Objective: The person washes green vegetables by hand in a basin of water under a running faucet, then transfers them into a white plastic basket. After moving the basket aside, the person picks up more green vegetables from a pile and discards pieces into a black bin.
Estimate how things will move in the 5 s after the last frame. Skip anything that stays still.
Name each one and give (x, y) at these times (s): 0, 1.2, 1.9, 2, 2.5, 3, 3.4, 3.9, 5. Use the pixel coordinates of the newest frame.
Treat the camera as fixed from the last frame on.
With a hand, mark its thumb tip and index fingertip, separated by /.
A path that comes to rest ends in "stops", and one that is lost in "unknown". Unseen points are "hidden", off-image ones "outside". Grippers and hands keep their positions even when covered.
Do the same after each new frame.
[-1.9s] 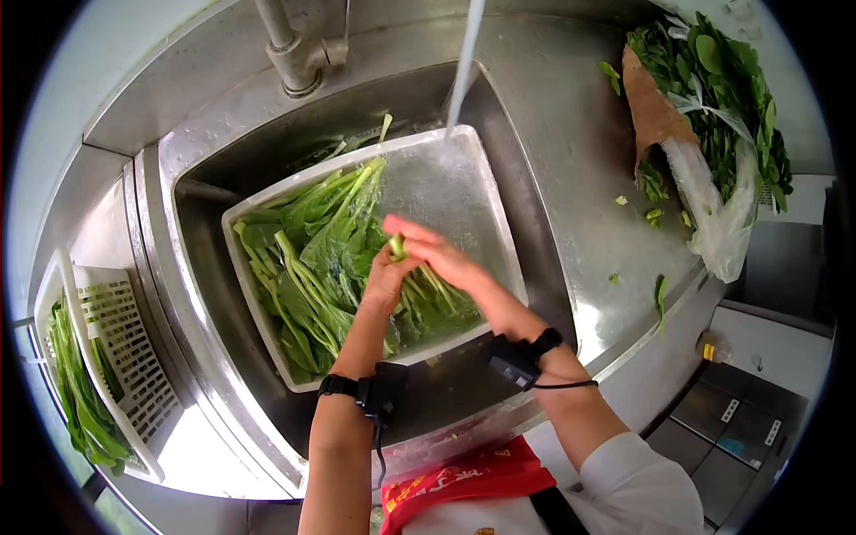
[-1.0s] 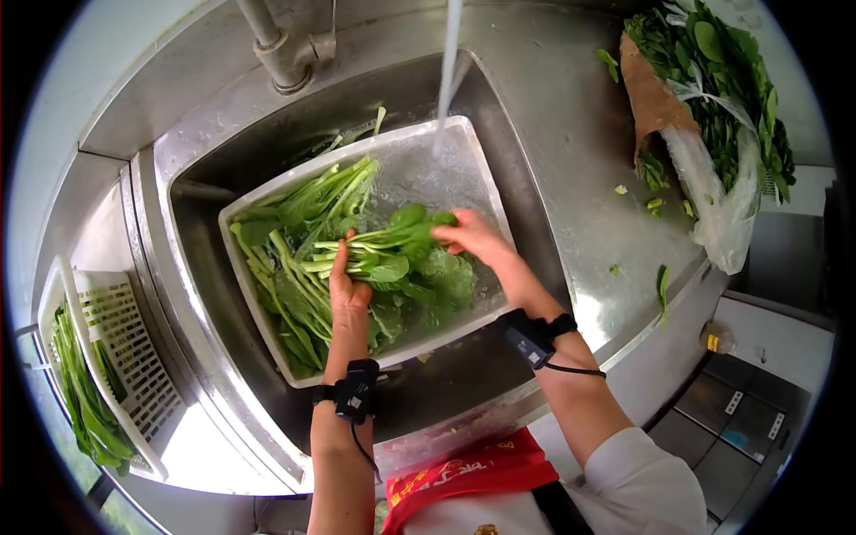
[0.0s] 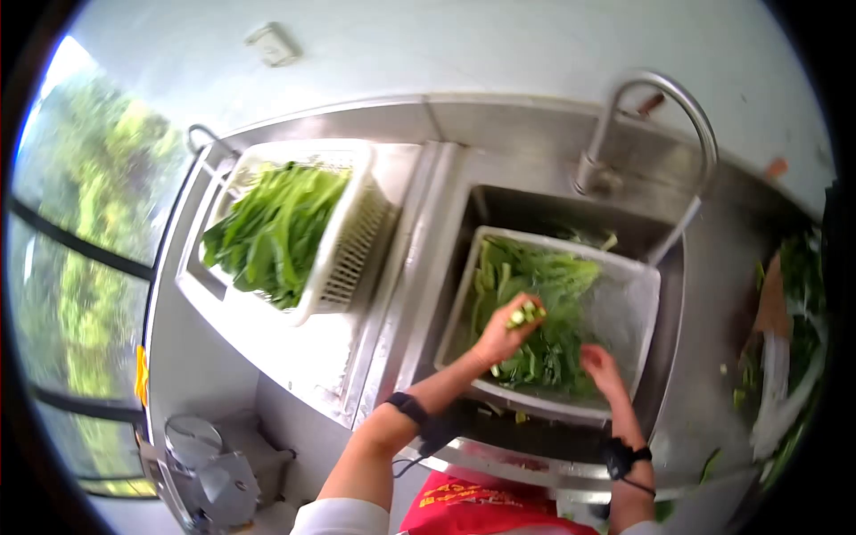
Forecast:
bunch of leafy greens: (535, 334) (294, 217) hidden hidden hidden hidden hidden hidden hidden
bunch of leafy greens: hidden hidden hidden hidden (583, 345) (564, 346) (545, 340) (564, 323) (543, 302)
left hand: (541, 320)/(538, 310) (340, 177)/(322, 168) (547, 371)/(562, 327) (540, 379)/(558, 340) (594, 332)/(593, 322) (577, 334)/(576, 331) (561, 320)/(554, 323) (587, 304)/(585, 289) (559, 276)/(561, 269)
right hand: (583, 361)/(582, 350) (590, 337)/(595, 326) (586, 320)/(602, 309) (568, 318)/(582, 307) (606, 323)/(603, 306) (586, 329)/(583, 319) (596, 282)/(599, 279) (595, 311)/(594, 288) (603, 319)/(603, 320)

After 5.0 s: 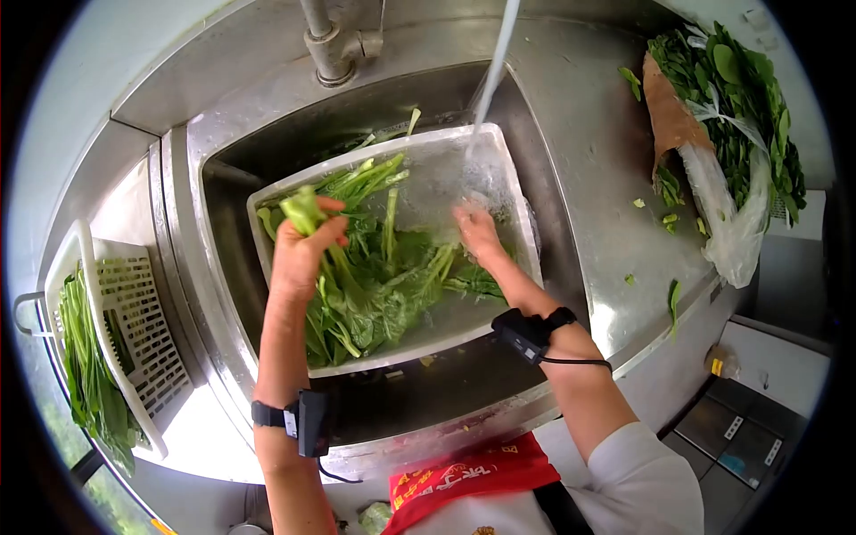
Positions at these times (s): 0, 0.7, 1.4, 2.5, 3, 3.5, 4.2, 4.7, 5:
bunch of leafy greens: (341, 270) (406, 274) (370, 292) (373, 296) (380, 287) (385, 282) (384, 293) (375, 298) (404, 279)
single leafy green stalk: hidden hidden (417, 257) (663, 233) stops
left hand: (342, 223)/(341, 210) (416, 244)/(415, 239) (367, 260)/(368, 248) (386, 267)/(383, 252) (394, 260)/(390, 246) (389, 258)/(390, 247) (390, 272)/(388, 249) (376, 282)/(378, 258) (401, 255)/(401, 236)
right hand: (452, 215)/(454, 214) (430, 222)/(422, 212) (406, 265)/(402, 256) (390, 253)/(383, 233) (430, 204)/(421, 185) (440, 235)/(431, 234) (406, 195)/(429, 175) (440, 227)/(429, 215) (422, 230)/(403, 208)

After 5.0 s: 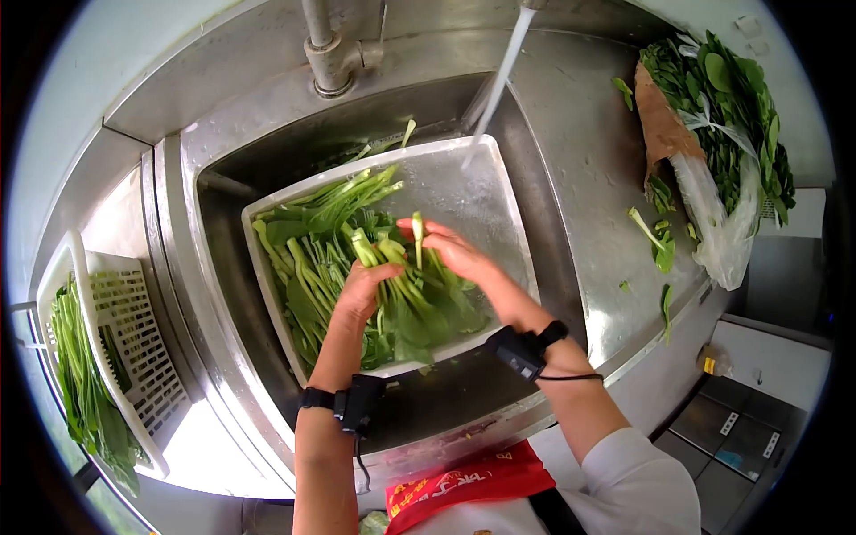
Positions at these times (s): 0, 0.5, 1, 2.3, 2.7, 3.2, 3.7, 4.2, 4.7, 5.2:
bunch of leafy greens: (404, 292) (426, 289) (427, 284) hidden hidden (62, 382) hidden hidden hidden hidden
left hand: (401, 268)/(400, 248) (432, 248)/(427, 234) (432, 269)/(394, 257) unknown
right hand: (421, 243)/(401, 220) (391, 245)/(399, 224) (426, 254)/(441, 242) (432, 315)/(427, 288) (428, 312)/(421, 293) (435, 305)/(431, 287) (437, 270)/(434, 251) (440, 282)/(425, 256) (437, 274)/(428, 251) (434, 258)/(423, 240)

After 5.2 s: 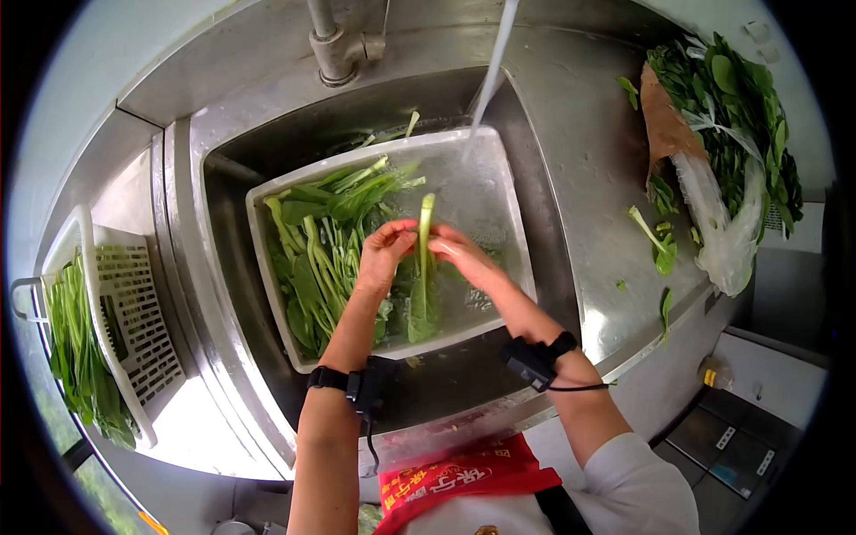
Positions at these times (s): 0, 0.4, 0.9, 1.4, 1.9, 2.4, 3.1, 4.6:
bunch of leafy greens: (424, 267) (430, 265) (392, 267) (397, 268) (395, 272) (415, 276) (399, 283) (352, 301)
left hand: (418, 238)/(417, 226) (422, 258)/(425, 238) (392, 240)/(393, 234) (410, 239)/(407, 233) (390, 234)/(399, 228) (423, 246)/(428, 247) (415, 271)/(400, 279) (373, 272)/(372, 269)
right hand: (429, 245)/(420, 228) (436, 228)/(436, 226) (410, 246)/(416, 216) (407, 223)/(414, 209) (434, 234)/(436, 239) (421, 220)/(410, 226) (643, 249)/(660, 242) (438, 263)/(436, 237)

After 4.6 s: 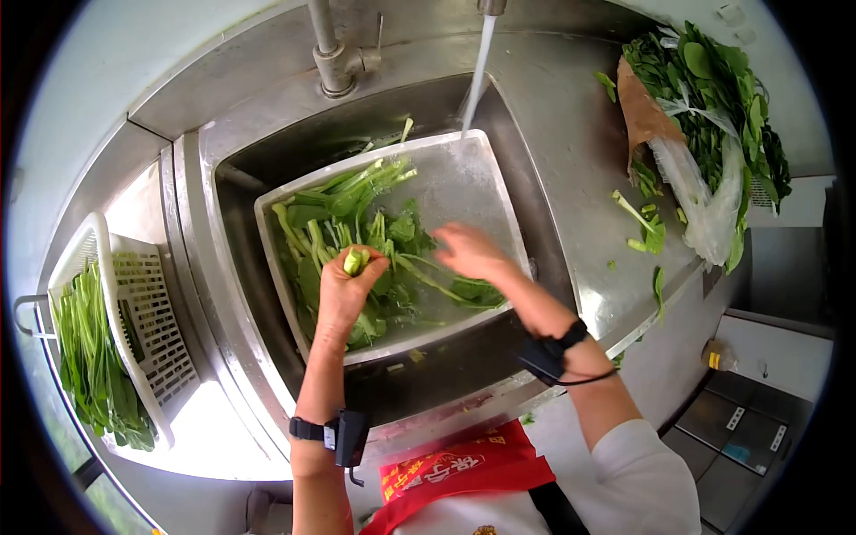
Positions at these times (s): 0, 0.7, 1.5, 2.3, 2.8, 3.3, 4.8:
bunch of leafy greens: (364, 288) (391, 275) (326, 272) (396, 286) (432, 275) (361, 290) (400, 273)
small green stem piece: hidden hidden hidden (468, 247) (460, 253) (639, 197) (639, 197)
left hand: (382, 260)/(381, 258) (406, 233)/(407, 230) (297, 238)/(296, 238) (424, 270)/(427, 261) (451, 276)/(446, 256) (366, 258)/(363, 251) (405, 241)/(404, 234)
right hand: (439, 254)/(436, 231) (456, 229)/(454, 220) (414, 324)/(418, 287) (489, 248)/(480, 243) (459, 253)/(461, 249) (567, 201)/(553, 197) (445, 217)/(443, 218)

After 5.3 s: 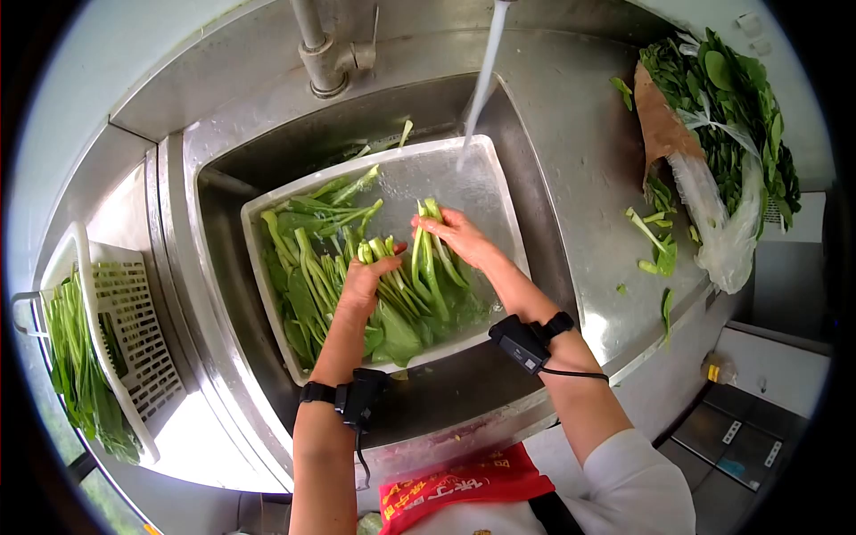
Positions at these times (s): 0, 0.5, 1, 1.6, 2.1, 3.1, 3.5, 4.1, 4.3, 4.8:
bunch of leafy greens: (392, 294) (383, 298) (391, 299) (400, 296) (407, 290) (411, 294) (417, 298) (411, 297) (406, 296) (404, 301)
handful of leafy green stalks: (436, 261) (467, 273) (468, 284) (446, 280) hidden hidden hidden hidden hidden hidden
left hand: (400, 260)/(399, 246) (388, 264)/(386, 254) (397, 267)/(396, 257) (416, 263)/(411, 254) (412, 259)/(407, 243) (416, 268)/(410, 247) (420, 273)/(416, 259) (418, 272)/(408, 250) (410, 271)/(405, 256) (419, 279)/(419, 276)
right hand: (420, 224)/(413, 220) (440, 228)/(439, 226) (444, 255)/(453, 243) (426, 258)/(429, 249) (414, 236)/(402, 214) (427, 215)/(418, 209) (397, 233)/(394, 240) (401, 262)/(408, 254) (409, 249)/(412, 244) (417, 247)/(418, 269)

